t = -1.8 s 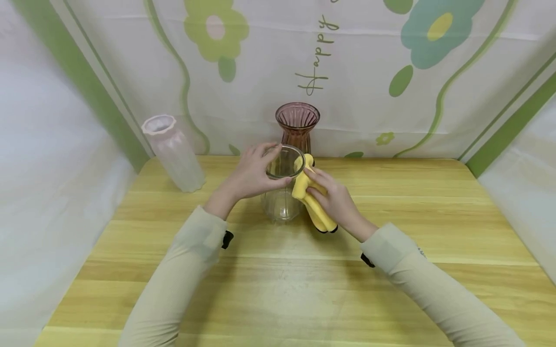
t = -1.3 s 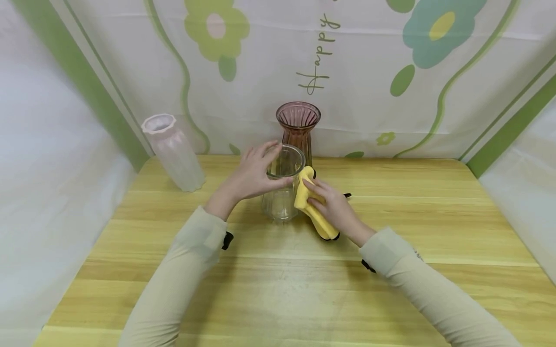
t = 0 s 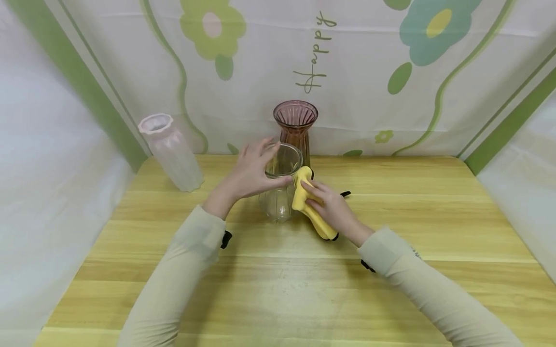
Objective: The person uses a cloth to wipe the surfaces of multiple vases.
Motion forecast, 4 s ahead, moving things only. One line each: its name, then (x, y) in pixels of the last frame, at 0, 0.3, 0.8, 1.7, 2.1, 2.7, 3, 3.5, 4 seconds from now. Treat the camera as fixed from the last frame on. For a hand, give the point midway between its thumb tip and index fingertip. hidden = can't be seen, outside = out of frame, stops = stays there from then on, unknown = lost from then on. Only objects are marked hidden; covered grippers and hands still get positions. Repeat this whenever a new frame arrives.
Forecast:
yellow cleaning cloth: (313, 204) (315, 210) (308, 194) (313, 205) (308, 192) (316, 207) (313, 204) (308, 196) (315, 210)
right hand: (304, 192) (305, 197) (302, 178) (305, 191) (303, 177) (305, 195) (304, 189) (300, 181) (305, 197)

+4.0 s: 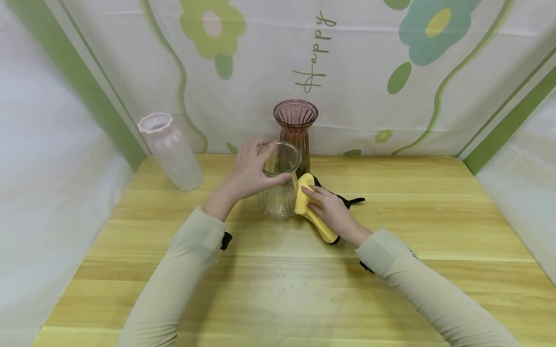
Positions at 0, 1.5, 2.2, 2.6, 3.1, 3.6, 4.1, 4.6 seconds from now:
yellow cleaning cloth: (314, 209) (308, 197) (313, 207) (310, 201) (306, 196) (312, 209) (305, 195) (309, 205)
right hand: (305, 196) (301, 180) (302, 194) (302, 186) (298, 178) (303, 196) (298, 177) (301, 190)

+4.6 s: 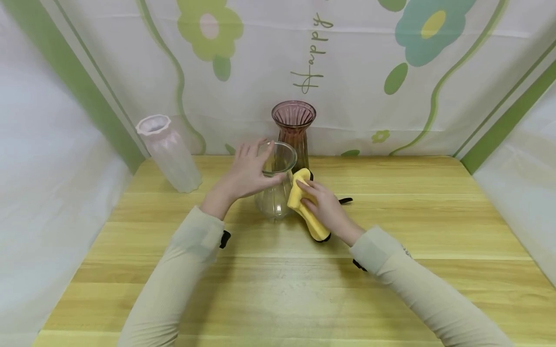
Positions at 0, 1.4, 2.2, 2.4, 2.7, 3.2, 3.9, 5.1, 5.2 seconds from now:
yellow cleaning cloth: (308, 205) (309, 206) (304, 195) (305, 200) (309, 207) (302, 194) (309, 208) stops
right hand: (299, 190) (300, 192) (295, 177) (296, 185) (299, 193) (295, 176) (299, 194) stops

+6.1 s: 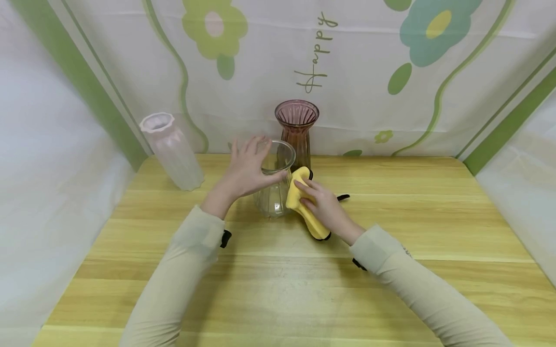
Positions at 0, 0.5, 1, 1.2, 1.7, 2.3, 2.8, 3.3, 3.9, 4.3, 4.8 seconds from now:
yellow cleaning cloth: (307, 203) (306, 200) (302, 194) (305, 199) (308, 207) (301, 192) (307, 207) (301, 192) (305, 202) (309, 206) (311, 205)
right hand: (298, 191) (297, 184) (294, 178) (296, 185) (298, 193) (293, 175) (297, 193) (294, 175) (296, 187) (298, 194) (301, 193)

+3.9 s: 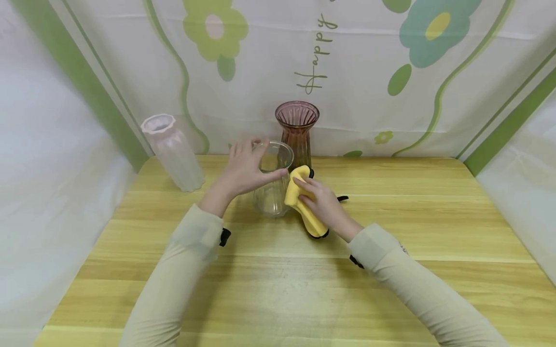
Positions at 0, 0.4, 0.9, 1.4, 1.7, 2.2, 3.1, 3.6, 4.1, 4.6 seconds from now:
clear glass vase: (273, 181) (272, 181) (269, 180) (260, 169) (255, 164) (252, 157) stops
right hand: (296, 188) (298, 195) (301, 193) (306, 191) stops

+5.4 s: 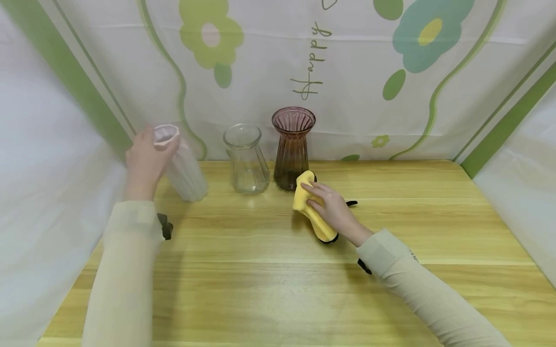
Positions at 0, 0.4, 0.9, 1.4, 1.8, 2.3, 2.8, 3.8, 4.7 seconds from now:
yellow cleaning cloth: (314, 207) (314, 205) (314, 200) (309, 195) (306, 195) (304, 192) (300, 191) (301, 188) (303, 192)
pink and white ribbed vase: (181, 165) (183, 166) (191, 172) (200, 177) (206, 180) (219, 184) (232, 186) (270, 185) (279, 184)
left hand: (159, 128) (163, 129) (175, 137) (184, 144) (192, 147) (207, 152) (224, 156) (269, 154) (283, 153)
right hand: (304, 193) (304, 192) (306, 184) (302, 178) (299, 176) (296, 175) (292, 174) (292, 172) (300, 179)

